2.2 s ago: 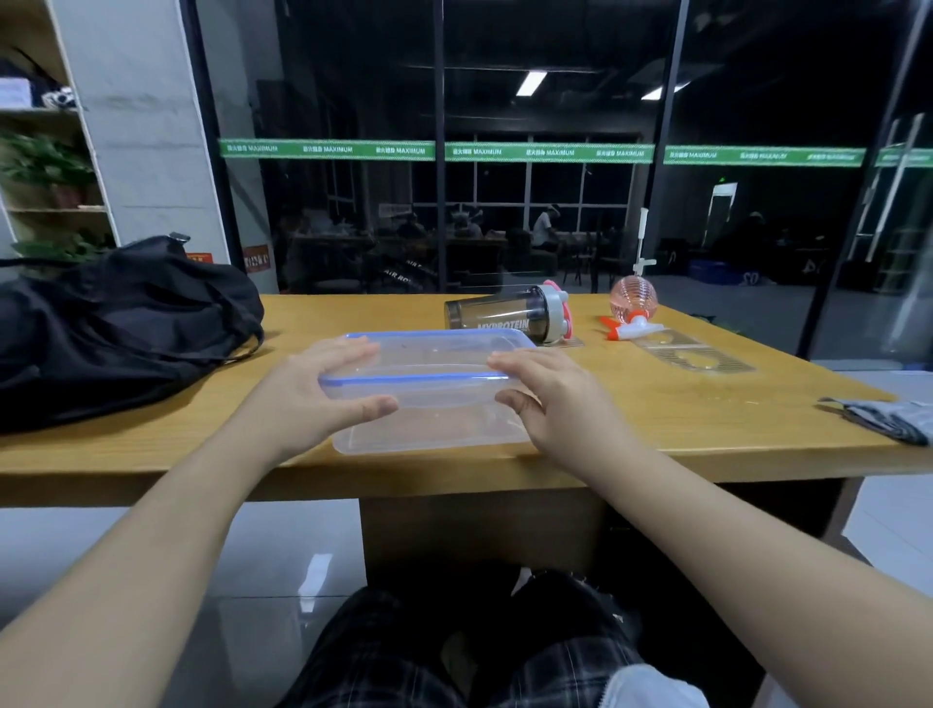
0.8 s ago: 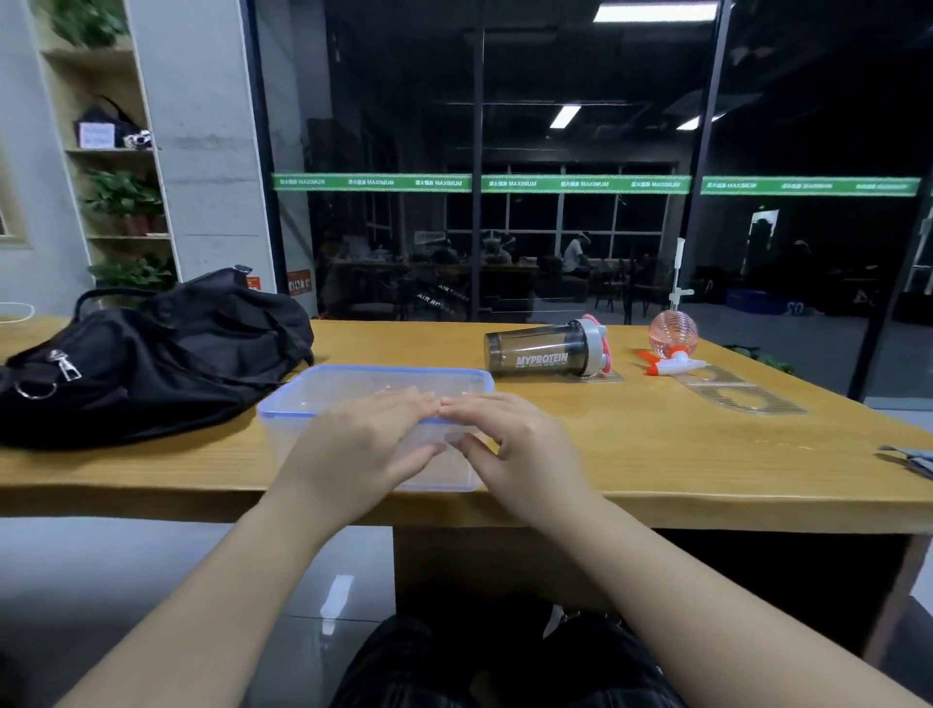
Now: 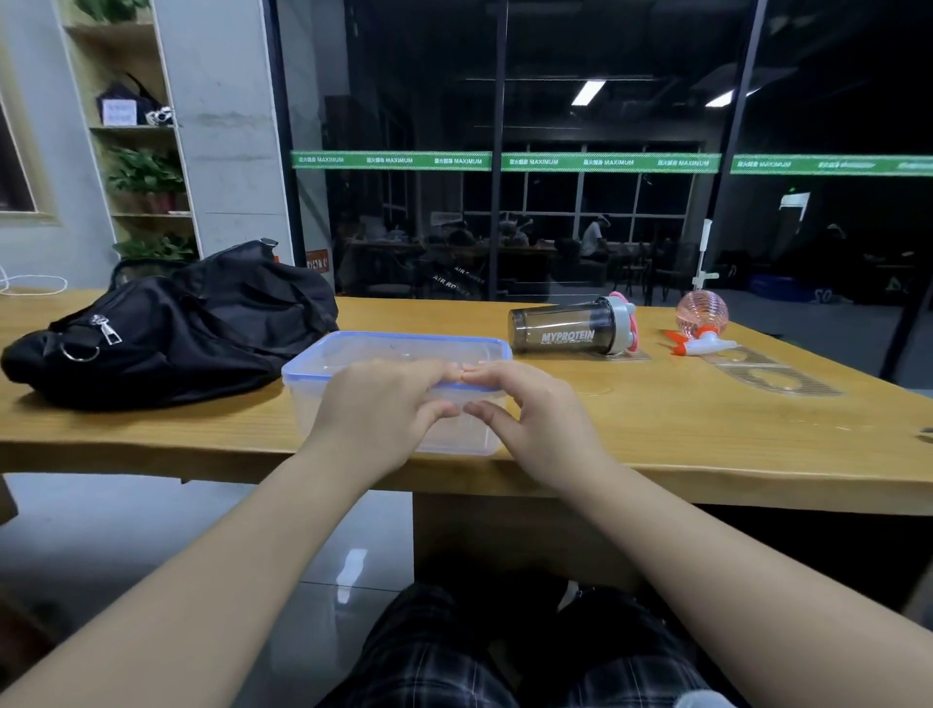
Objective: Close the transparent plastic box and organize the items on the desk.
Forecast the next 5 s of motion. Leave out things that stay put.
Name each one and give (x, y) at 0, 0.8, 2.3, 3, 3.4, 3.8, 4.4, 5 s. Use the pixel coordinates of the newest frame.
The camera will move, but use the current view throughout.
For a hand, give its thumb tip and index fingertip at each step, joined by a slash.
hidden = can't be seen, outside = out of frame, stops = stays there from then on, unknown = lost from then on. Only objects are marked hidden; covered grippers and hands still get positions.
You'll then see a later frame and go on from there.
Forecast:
clear plastic box with blue-rimmed lid: (397, 380) (391, 374) (362, 355) (357, 359) (355, 358) (356, 353) (372, 343) (350, 338)
left hand: (463, 391)/(468, 353) (449, 396)/(454, 359) (428, 363)/(419, 347) (413, 368)/(404, 350) (412, 382)/(402, 349) (419, 367)/(412, 345) (408, 326)/(389, 318) (390, 336)/(407, 316)
right hand: (468, 403)/(461, 373) (469, 385)/(457, 361) (431, 362)/(419, 339) (434, 357)/(430, 347) (431, 360)/(424, 336) (437, 359)/(424, 331) (436, 351)/(441, 302) (460, 343)/(461, 318)

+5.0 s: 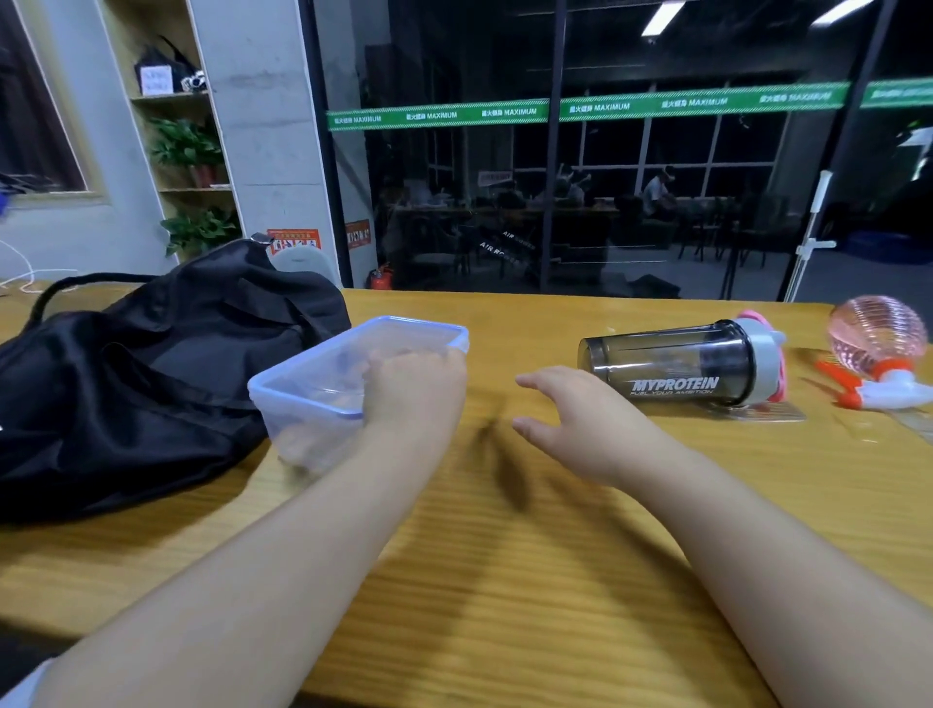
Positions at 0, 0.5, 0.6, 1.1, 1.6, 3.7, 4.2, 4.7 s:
clear plastic box with blue-rimmed lid: (350, 391) (326, 389) (323, 389) (340, 394) stops
shaker bottle with grey and pink lid: (682, 363) (682, 363) (682, 363) (688, 364) (672, 370) (426, 254) (382, 265) (364, 274)
left hand: (405, 393)/(432, 358) (418, 373)/(412, 329) (422, 372)/(412, 332) (626, 349)/(602, 316) (621, 401)/(573, 335) (427, 356)/(406, 328) unknown
right hand: (508, 413)/(511, 365) (528, 408)/(526, 369) (531, 405)/(531, 366) (660, 352)/(690, 315) (777, 309)/(810, 327) (411, 240)/(444, 182) (355, 244)/(394, 199) (342, 251)/(376, 204)

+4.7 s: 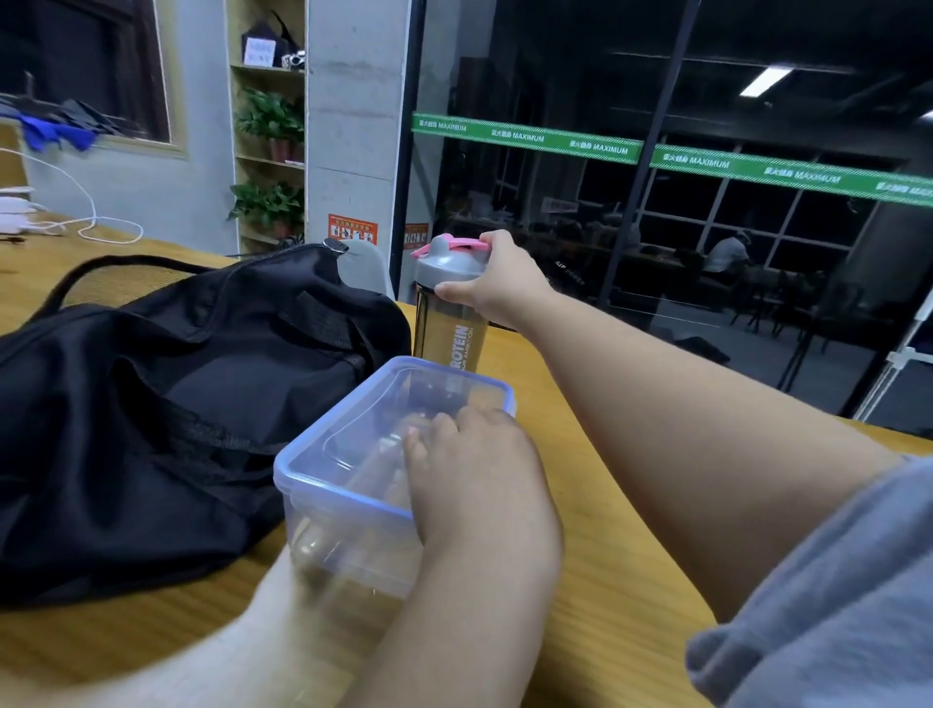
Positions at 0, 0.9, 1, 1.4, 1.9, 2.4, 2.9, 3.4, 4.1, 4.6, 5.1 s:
pink spray bottle: outside outside outside outside outside outside outside (776, 433) (574, 380) (542, 364) (540, 370)
left hand: (513, 452)/(490, 413) (703, 510)/(686, 459) (735, 552)/(717, 500) (755, 602)/(755, 559) (751, 613)/(754, 573) (753, 608)/(759, 556) (753, 591)/(745, 521) (668, 532)/(675, 487) (643, 512)/(633, 452) (620, 490)/(604, 443) (630, 502)/(632, 462)
right hand: (433, 284)/(481, 234) (703, 337)/(708, 293) (794, 358)/(784, 321) outside outside outside outside (761, 395)/(762, 433) (596, 356)/(586, 351) (563, 297)/(553, 327) (644, 345)/(628, 340)

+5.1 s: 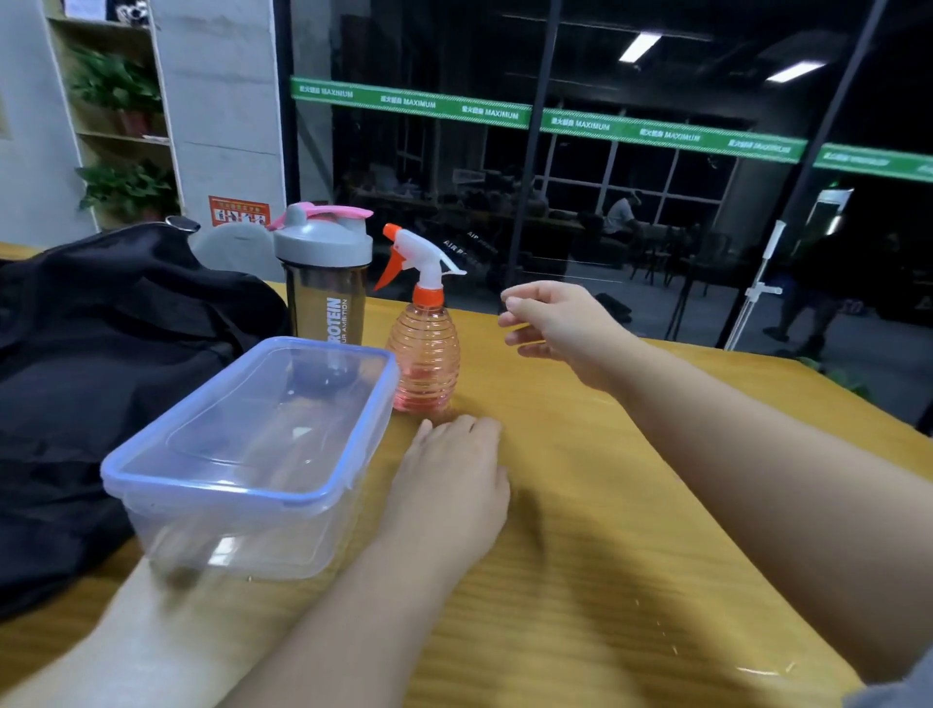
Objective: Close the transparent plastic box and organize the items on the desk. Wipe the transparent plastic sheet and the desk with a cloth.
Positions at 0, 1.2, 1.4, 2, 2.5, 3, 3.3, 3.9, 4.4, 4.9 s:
clear ribbed plastic sheet with heart-shaped cutouts: hidden (720, 456) (734, 456) (783, 418) (859, 448) outside outside outside (762, 391) (729, 370)
left hand: (505, 446)/(507, 409) (633, 547)/(656, 508) (628, 547)/(654, 509) (862, 591)/(876, 490) outside/(879, 533) outside/(901, 463) outside outside (667, 330)/(724, 422) (599, 333)/(724, 387)
right hand: (511, 300)/(499, 297) (735, 506)/(746, 507) (765, 501)/(770, 508) (820, 538)/(807, 500) (932, 544)/(891, 494) outside outside outside (893, 393)/(862, 406) (800, 443)/(783, 431)

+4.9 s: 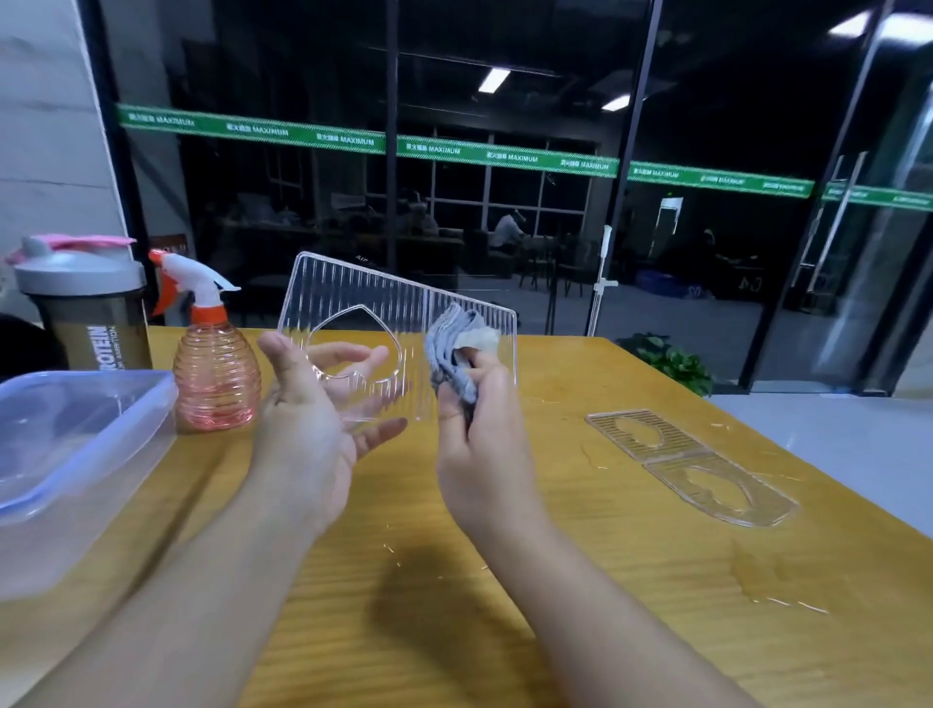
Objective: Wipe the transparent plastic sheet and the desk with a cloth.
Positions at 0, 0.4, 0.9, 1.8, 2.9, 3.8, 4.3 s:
clear ribbed plastic sheet with heart-shaped cutouts: (401, 339) (399, 346) (404, 333) (434, 326) (429, 350) (417, 391) (437, 416)
grey cloth: (458, 353) (424, 377) (480, 367) (483, 407) (572, 386) (565, 363) (580, 387)
left hand: (265, 320)/(372, 349) (335, 326)/(369, 308) (343, 328)/(368, 296) (384, 346)/(415, 327) (338, 344)/(373, 360) (296, 348)/(317, 376) (318, 356)/(342, 379)
right hand: (442, 384)/(437, 378) (397, 404)/(407, 414) (471, 371)/(492, 360) (466, 369)/(456, 367) (562, 339)/(543, 394) (527, 374)/(518, 353) (562, 353)/(544, 398)

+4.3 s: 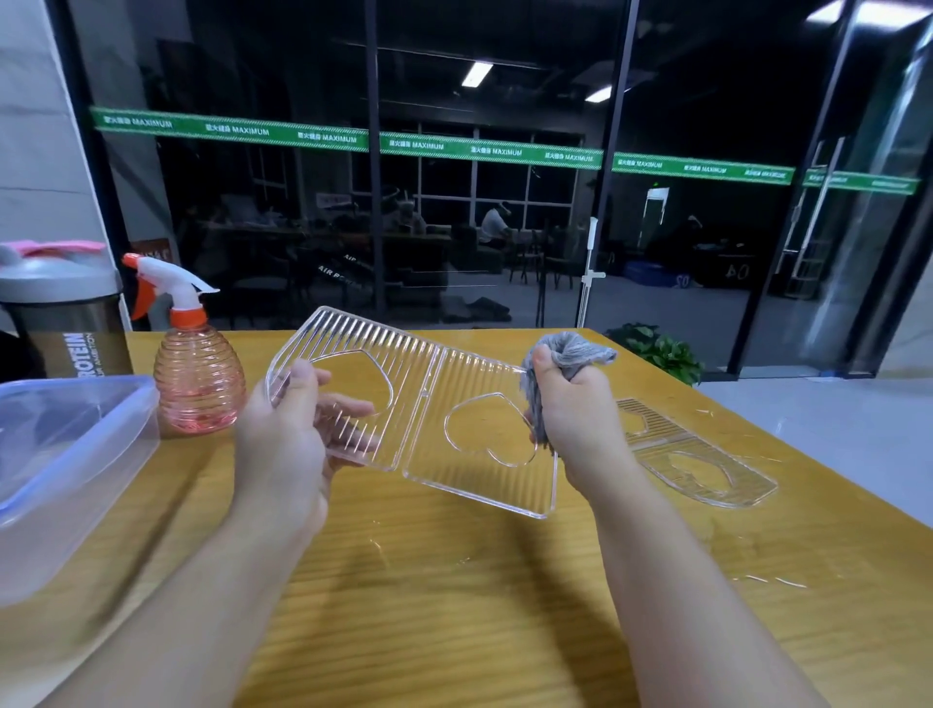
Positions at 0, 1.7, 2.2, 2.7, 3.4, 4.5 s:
clear ribbed plastic sheet with heart-shaped cutouts: (420, 410) (481, 399) (537, 414) (528, 429) (528, 448) (450, 383)
clear ribbed plastic sheet with flower-shaped cutouts: (682, 451) (682, 451) (682, 451) (682, 451) (672, 454) (519, 344)
grey cloth: (558, 377) (726, 397) outside outside outside outside
left hand: (297, 355)/(323, 377) (420, 389)/(445, 367) (497, 467)/(545, 421) (481, 475)/(531, 458) (479, 490)/(532, 466) (394, 473)/(484, 416)
right hand: (542, 345)/(526, 389) (646, 384)/(659, 312) (916, 506)/outside outside (672, 483)/(715, 506) (543, 389)/(577, 396)

